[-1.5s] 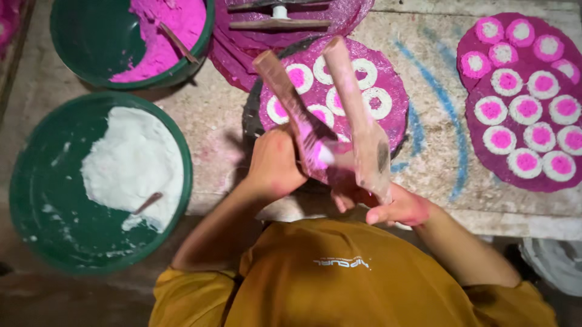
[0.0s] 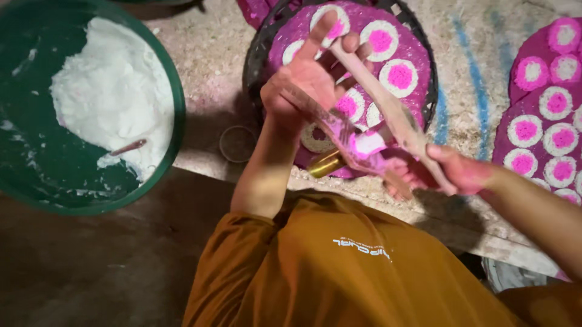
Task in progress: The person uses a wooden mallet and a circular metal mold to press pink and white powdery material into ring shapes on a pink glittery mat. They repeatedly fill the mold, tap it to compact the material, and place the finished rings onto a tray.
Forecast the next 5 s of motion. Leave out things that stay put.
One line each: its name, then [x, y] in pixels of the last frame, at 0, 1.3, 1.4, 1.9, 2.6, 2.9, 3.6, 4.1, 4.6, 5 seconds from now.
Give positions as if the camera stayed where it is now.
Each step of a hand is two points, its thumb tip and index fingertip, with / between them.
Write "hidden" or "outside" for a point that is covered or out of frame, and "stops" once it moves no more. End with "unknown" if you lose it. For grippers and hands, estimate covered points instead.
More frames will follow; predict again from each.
wooden dough press with brass nozzle: [373, 138] [390, 125] [393, 125] [391, 116] [406, 109] [406, 104] [469, 52] [443, 61] stops
pink mat with pink-and-white rounds: [355, 82] [355, 82] [355, 82] [355, 82] [355, 82] [355, 82] [355, 82] [350, 102] [342, 107] [326, 115]
left hand: [282, 67]/[337, 17] [313, 61]/[329, 51] [325, 57]/[340, 54] [332, 43]/[347, 47] [356, 25]/[369, 33] [365, 4]/[380, 18] [254, 104]/[254, 92] [274, 86]/[267, 81] [270, 84]/[265, 75] [268, 77]/[262, 55]
right hand: [429, 142]/[381, 164] [443, 137]/[411, 160] [443, 138]/[416, 166] [425, 139]/[415, 160] [448, 129]/[429, 155] [450, 127]/[427, 126] [456, 80]/[486, 82] [414, 119]/[425, 120] [409, 128]/[417, 122] [391, 136]/[401, 126]

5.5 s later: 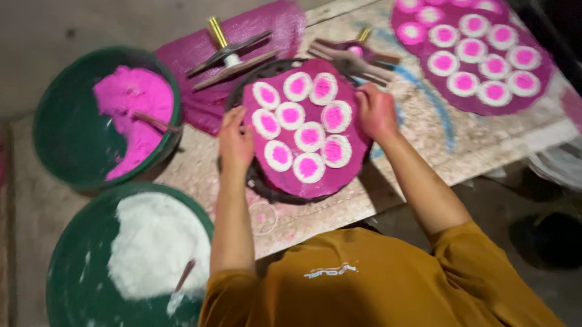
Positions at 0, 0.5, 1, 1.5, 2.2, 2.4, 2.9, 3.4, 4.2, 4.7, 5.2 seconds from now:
wooden dough press with brass nozzle: [355, 56] [355, 56] [355, 56] [355, 56] [378, 31] [398, 1] [335, 131] [299, 135] [294, 138] [353, 70] [392, 59]
white ring mold: [261, 219] [261, 219] [261, 219] [261, 219] [284, 192] [309, 149] [302, 155] [302, 155] [302, 155] [303, 150] [307, 135]
pink mat with pink-and-white rounds: [306, 127] [460, 106] [534, 92] [500, 91] stops
left hand: [248, 125]/[245, 106] [386, 82]/[396, 57] [464, 69]/[476, 55] [340, 118]/[337, 105] [275, 191]/[271, 193] [295, 155]/[291, 157] [232, 139]/[255, 104] [210, 164]/[233, 156] [205, 159]/[229, 156] [317, 152]/[278, 129] [323, 150]/[289, 122]
right hand: [358, 94]/[357, 92] [535, 80]/[531, 77] outside [473, 68]/[485, 48] [393, 54]/[409, 26] [402, 41]/[402, 29] [364, 111]/[370, 144] [316, 124]/[334, 134] [315, 133]/[326, 135] [388, 63]/[378, 89] [431, 59]/[400, 89]

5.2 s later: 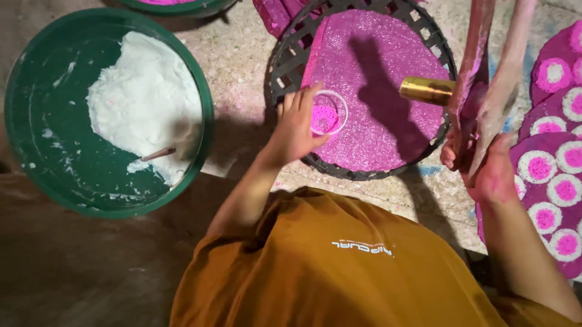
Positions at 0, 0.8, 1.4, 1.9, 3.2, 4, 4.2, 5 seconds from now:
wooden dough press with brass nozzle: [477, 95] [380, 82] [325, 71] [331, 59] [485, 89] [362, 260] [313, 290] [12, 117]
white ring mold: [327, 112] [324, 88] [324, 88] [324, 88] [334, 88] [334, 48] stops
left hand: [332, 136]/[320, 82] [323, 46]/[346, 33] [258, 27]/[267, 45] [265, 8]/[274, 29] [345, 110]/[327, 62] [378, 208]/[391, 210] [318, 257]/[324, 250] outside/[78, 121]
right hand: [519, 130]/[456, 134] [426, 106]/[403, 132] [355, 74]/[362, 97] [355, 65]/[364, 76] [507, 128]/[461, 132] [415, 272]/[440, 216] [371, 288]/[370, 238] outside

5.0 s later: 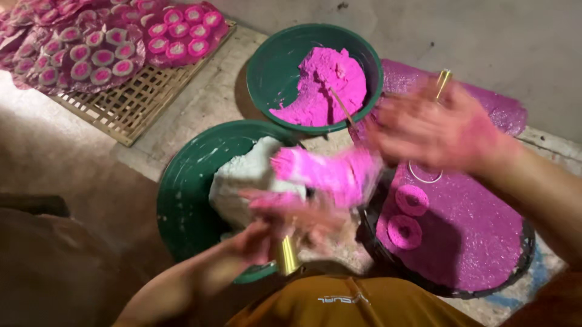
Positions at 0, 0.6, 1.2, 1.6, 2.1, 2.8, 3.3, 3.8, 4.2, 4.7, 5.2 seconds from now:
wooden dough press with brass nozzle: [314, 191] [257, 68] [260, 69] [283, 119] [321, 191] [311, 200] [289, 175] [296, 156] [255, 125] [399, 205] [437, 300]
long wooden spatula with pink dough: [338, 102] [341, 78] [330, 110] [376, 120] [404, 190] [416, 197] [381, 185] [356, 176] [347, 167] [383, 88] [383, 88]
left hand: [285, 220]/[318, 197] [274, 90]/[273, 90] [275, 88]/[272, 84] [277, 114]/[274, 96] [328, 205]/[325, 189] [311, 201]/[301, 172] [299, 181]/[280, 154] [304, 168]/[292, 155] [270, 147]/[249, 128] [375, 251]/[388, 227] [411, 326]/[437, 293]
right hand: [386, 122]/[375, 125] [346, 77]/[345, 75] [336, 112]/[322, 107] [383, 124]/[367, 120] [380, 213]/[356, 197] [420, 221]/[401, 198] [422, 215]/[405, 192] [370, 202]/[359, 179] [370, 193]/[355, 172] [465, 183]/[406, 148] outside/[474, 326]

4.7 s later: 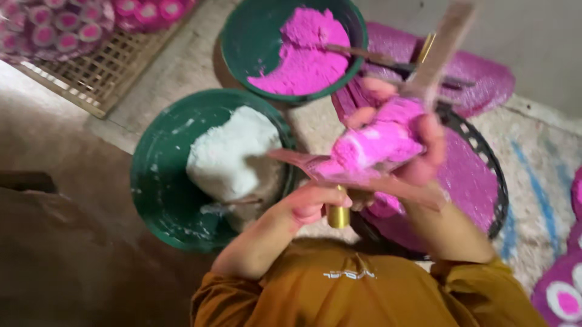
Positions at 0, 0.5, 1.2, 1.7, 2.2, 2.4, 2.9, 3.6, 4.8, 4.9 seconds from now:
wooden dough press with brass nozzle: [368, 154] [404, 244] [573, 215] [566, 200] [563, 213] [566, 214] [456, 194] [417, 147] [510, 143] [524, 149]
white ring mold: [408, 125] [408, 125] [408, 125] [408, 125] [392, 166] [396, 169] [397, 166] stops
black woven basket tray: [436, 180] [436, 180] [427, 160] [433, 172] [429, 166] stops
left hand: [348, 203]/[361, 180] [381, 271]/[407, 240] [386, 110]/[390, 98] [390, 198]/[366, 177] [402, 186]/[408, 140] [402, 188]/[409, 146] [385, 119]/[438, 112] [353, 110]/[361, 112] [403, 167]/[402, 128] [400, 183]/[405, 137]
right hand: [430, 123]/[373, 92] [434, 270]/[433, 262] [525, 261]/[526, 231] [525, 249]/[520, 227] [520, 261]/[517, 238] [523, 258]/[520, 233] [497, 209]/[453, 228] [449, 154]/[459, 192] [561, 170]/[510, 174] [575, 174]/[522, 186]

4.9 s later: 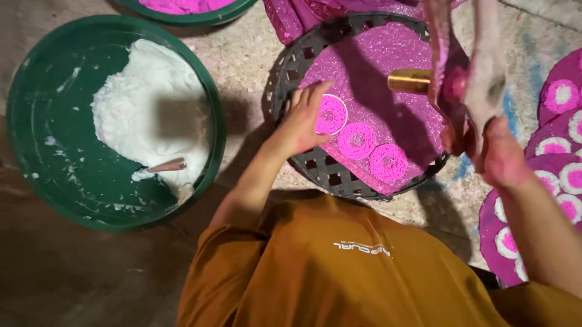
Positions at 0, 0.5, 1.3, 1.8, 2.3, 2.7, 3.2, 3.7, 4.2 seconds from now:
wooden dough press with brass nozzle: [459, 84] [496, 130] [486, 137] [464, 134] [367, 112] [350, 108] [344, 99] [395, 93] [479, 107]
white ring mold: [328, 114] [345, 70] [343, 121] [345, 123] [338, 123] [338, 123] [338, 123] [338, 123] [346, 122]
black woven basket tray: [364, 105] [373, 110] [376, 100] stops
left hand: [330, 138]/[329, 82] [320, 67]/[313, 34] [342, 145]/[340, 140] [347, 149]/[348, 141] [272, 57]/[302, 71] [264, 64]/[287, 78] [256, 47]/[280, 64] [314, 63]/[341, 61] [345, 144]/[345, 88]
right hand: [509, 112]/[456, 127] [530, 183]/[476, 152] [519, 192]/[465, 161] [496, 189]/[443, 169] [398, 119]/[404, 154] [374, 119]/[385, 141] [366, 114]/[370, 108] [433, 108]/[435, 117] [513, 140]/[465, 151]

